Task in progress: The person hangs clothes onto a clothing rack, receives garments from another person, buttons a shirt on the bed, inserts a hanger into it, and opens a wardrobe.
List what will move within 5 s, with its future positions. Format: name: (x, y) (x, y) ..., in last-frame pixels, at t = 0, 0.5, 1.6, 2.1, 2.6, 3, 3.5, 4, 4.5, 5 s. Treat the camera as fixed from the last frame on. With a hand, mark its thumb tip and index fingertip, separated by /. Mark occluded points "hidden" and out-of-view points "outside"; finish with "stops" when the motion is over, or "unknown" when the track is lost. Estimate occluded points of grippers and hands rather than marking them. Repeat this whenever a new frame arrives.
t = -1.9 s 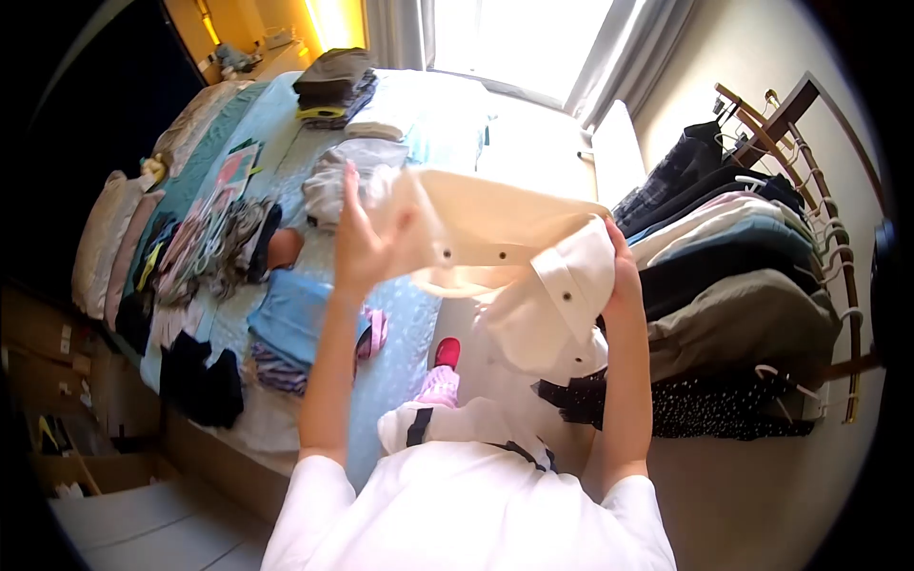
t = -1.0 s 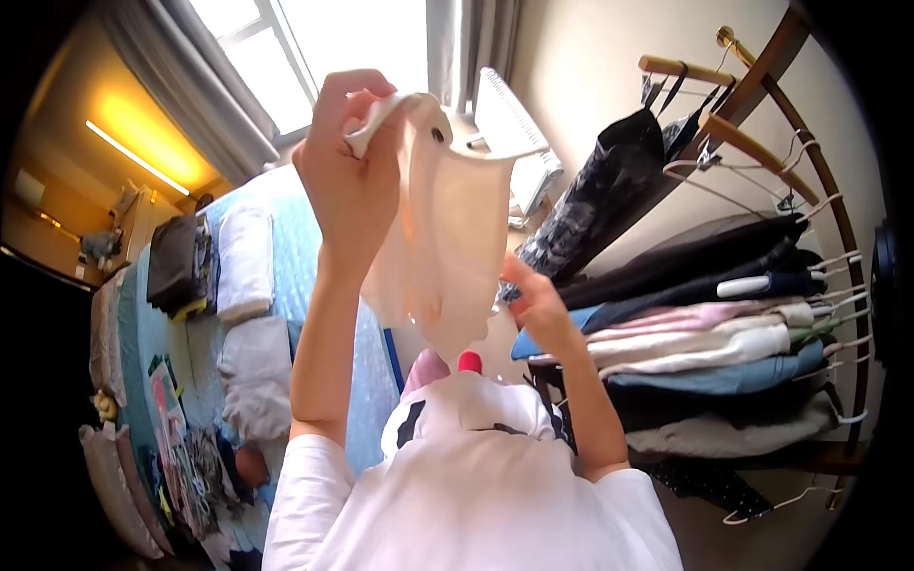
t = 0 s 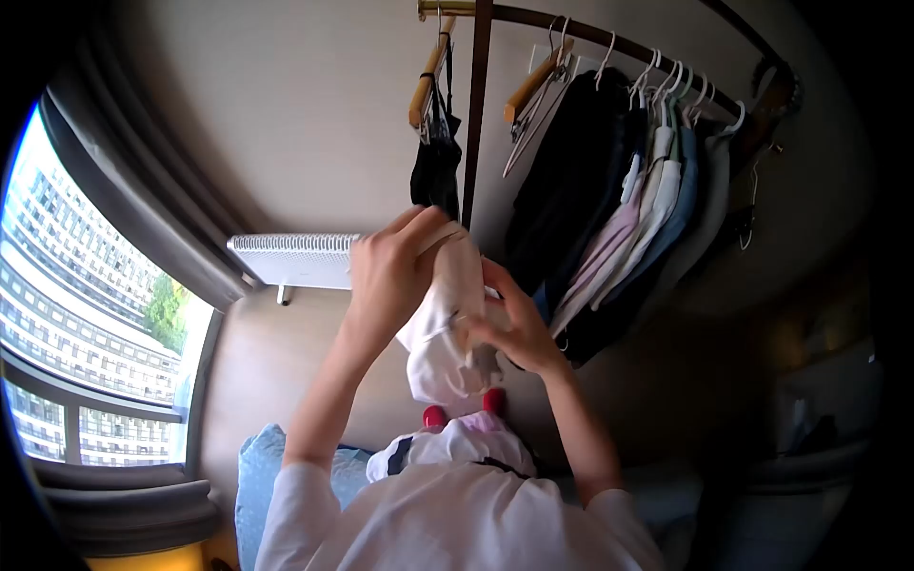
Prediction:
white button-up shirt: (446, 321) (446, 326) (451, 250) (439, 272) (506, 223) (550, 279) (693, 444) (724, 496) (685, 545) (730, 476)
pink plastic hanger: (534, 114) (534, 114) (534, 114) (538, 106) (605, 134) (614, 475) (603, 520) outside outside (735, 526)
left hand: (431, 237)/(440, 222) (414, 282)/(393, 261) (286, 174)/(293, 166) (392, 241)/(397, 226) (495, 194)/(508, 180) (586, 245)/(604, 242) (656, 454)/(696, 464) (687, 544)/(702, 539) (673, 545)/(687, 542) (786, 469)/(788, 467)
right hand: (465, 324)/(476, 257) (544, 284)/(544, 239) (550, 215)/(564, 195) (545, 57)/(562, 51) (624, 133)/(626, 124) (644, 489)/(626, 497) (642, 508)/(635, 507) (691, 552)/(688, 548) (657, 570)/(661, 570) (693, 496)/(713, 502)

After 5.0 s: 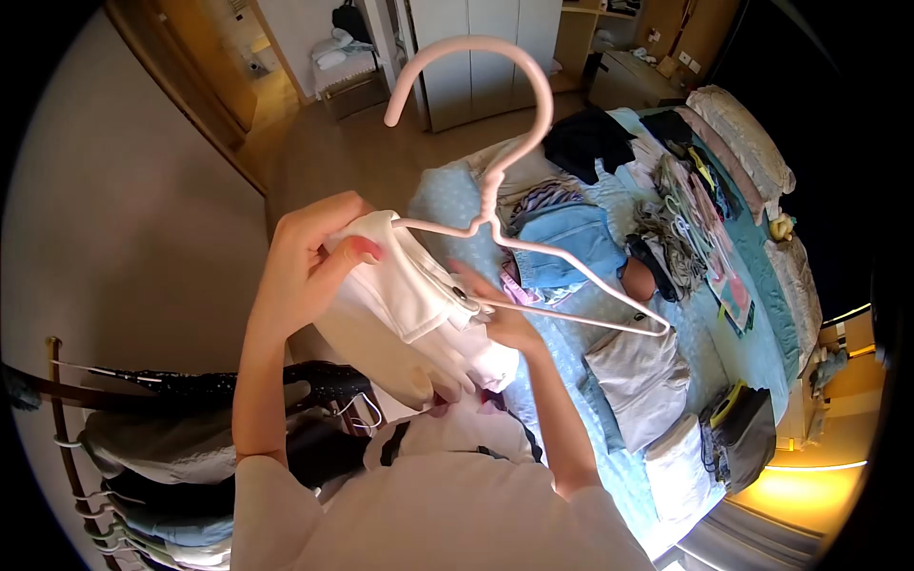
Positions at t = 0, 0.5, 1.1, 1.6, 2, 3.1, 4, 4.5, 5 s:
white button-up shirt: (414, 321) (349, 325) (607, 270) (635, 254) (608, 251) (572, 258) (573, 258) (573, 252) (572, 249)
pink plastic hanger: (488, 243) (410, 332) (572, 201) (592, 218) (569, 179) (553, 191) stops
left hand: (367, 242)/(363, 235) (260, 280)/(274, 258) (528, 186)/(518, 179) (571, 201)/(567, 198) (562, 178)/(558, 182) (550, 231)/(545, 229) (554, 225)/(551, 227) (554, 222)/(552, 221) (559, 224)/(560, 219)
right hand: (457, 316)/(456, 263) (497, 347)/(505, 327) (701, 286)/(706, 257) (697, 247)/(696, 231) (605, 228)/(624, 217) (599, 220)/(592, 221) (572, 230)/(571, 220) (567, 225)/(568, 221) (566, 224)/(569, 220)

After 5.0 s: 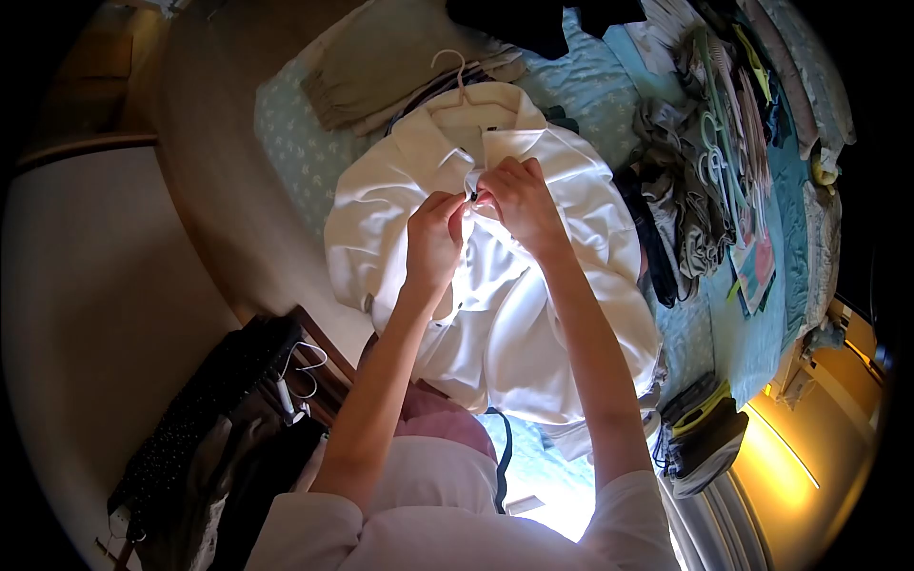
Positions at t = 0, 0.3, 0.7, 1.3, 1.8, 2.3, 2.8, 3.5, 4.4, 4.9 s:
white button-up shirt: (488, 264) (487, 263) (492, 257) (496, 266) (487, 269) (487, 267) (486, 265) (490, 277) (483, 321) (471, 329)
left hand: (462, 203)/(466, 191) (456, 202)/(465, 191) (475, 231)/(465, 215) (450, 278)/(449, 270) (444, 283)/(443, 275) (468, 283)/(470, 272) (467, 284)/(472, 279) (443, 341)/(434, 332) (444, 355)/(439, 347) (454, 359)/(452, 348)
right hand: (482, 193)/(488, 188) (471, 195)/(479, 190) (507, 178)/(523, 159) (536, 280)/(534, 267) (496, 305)/(489, 289) (495, 301)/(494, 294) (494, 284)/(491, 272) (570, 340)/(573, 325) (506, 371)/(504, 357) (496, 366)/(488, 360)

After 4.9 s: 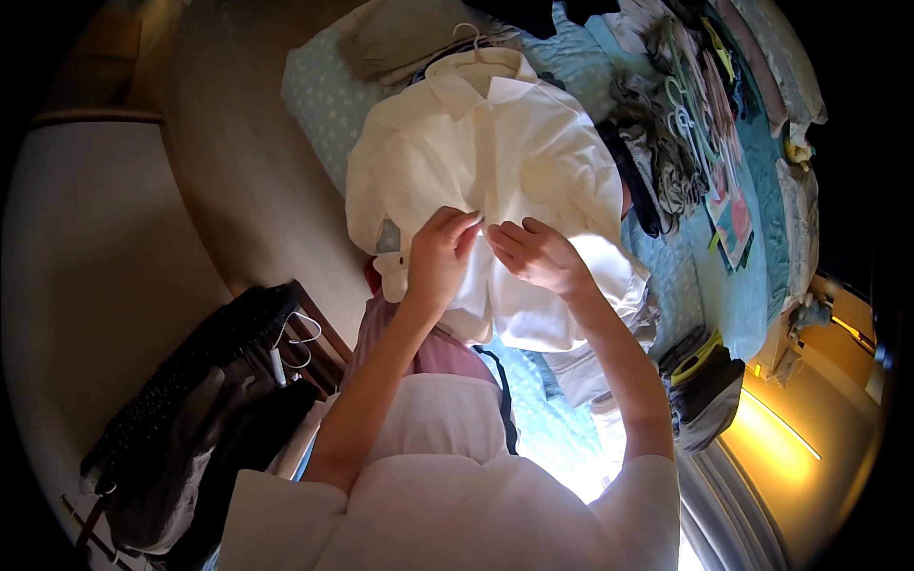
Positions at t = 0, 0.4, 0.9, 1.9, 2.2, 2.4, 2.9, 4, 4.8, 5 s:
white button-up shirt: (488, 200) (489, 200) (489, 195) (482, 177) (494, 182) (495, 178) (294, 367) (53, 448) hidden hidden
left hand: (475, 222)/(474, 210) (491, 229)/(497, 220) (480, 223)/(487, 217) (441, 81)/(432, 69) (463, 75)/(455, 63) (457, 74)/(458, 55) unknown
right hand: (510, 244)/(503, 236) (512, 236)/(511, 227) (508, 222)/(504, 201) (517, 81)/(525, 86) (549, 134)/(547, 123) (561, 118)/(574, 92) unknown

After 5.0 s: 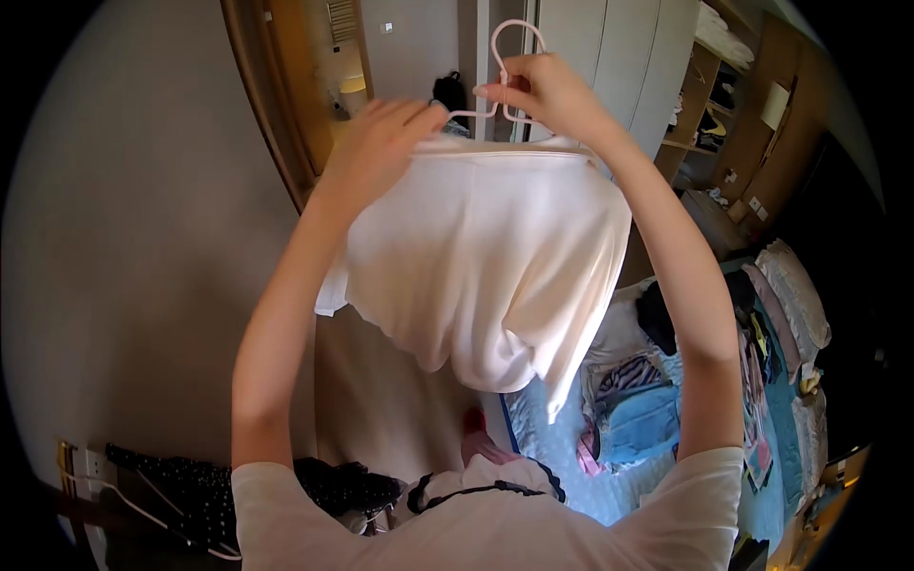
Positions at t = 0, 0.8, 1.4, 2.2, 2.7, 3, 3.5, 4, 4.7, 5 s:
white button-up shirt: (478, 257) (467, 111) (473, 79) (640, 213) (626, 141) hidden hidden hidden hidden hidden
pink plastic hanger: (500, 108) (471, 41) (526, 57) (731, 236) hidden hidden hidden hidden hidden hidden
glossy white sliding wardrobe door: (614, 64) (614, 64) (614, 64) (614, 64) (614, 64) (614, 64) (586, 43) (579, 46) (607, 43) (635, 48)
left hand: (416, 141)/(426, 129) (499, 72)/(497, 52) (541, 78)/(545, 74) (559, 95)/(566, 96) (565, 57)/(566, 52) (557, 48)/(555, 37) (573, 58)/(563, 39) (579, 60)/(568, 41) (611, 65)/(607, 53) (623, 69)/(624, 62)
right hand: (477, 93)/(515, 95) (461, 27)/(482, 31) (519, 44)/(534, 52) (744, 222)/(736, 235) (657, 128)/(659, 123) (601, 72)/(605, 60) (581, 62)/(580, 50) (585, 65)/(584, 56) (621, 70)/(623, 59) (635, 74)/(637, 64)

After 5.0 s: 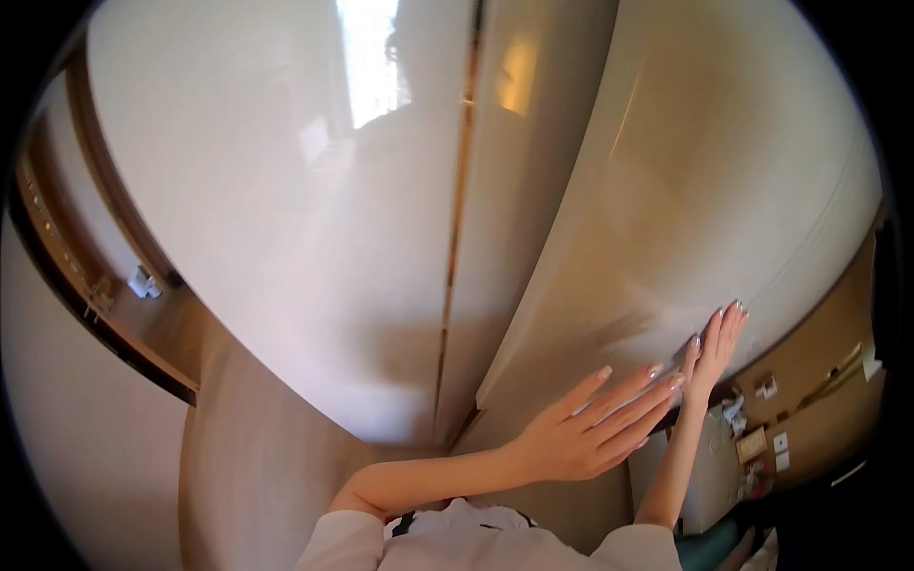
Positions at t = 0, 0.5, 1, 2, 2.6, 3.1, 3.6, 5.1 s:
glossy white sliding wardrobe door: (721, 200) (769, 266) (777, 306) (769, 337) (753, 313) (783, 287) (783, 287) hidden
glossy white sliding wardrobe door: (357, 214) (357, 214) (357, 214) (357, 214) (357, 214) (543, 238) (605, 208) (748, 246)
left hand: (641, 427)/(668, 393) (636, 400)/(651, 374) (327, 311)/(306, 278) (294, 236)/(222, 209) (176, 248)/(173, 247) (211, 203)/(228, 203) (280, 216)/(278, 214) (609, 377)/(635, 362)
right hand: (691, 339)/(715, 307) (618, 362)/(654, 337) (680, 365)/(704, 346) (755, 351)/(758, 341) (700, 350)/(693, 351) (701, 360)/(695, 354) (656, 305)/(671, 265) (611, 285)/(679, 258)

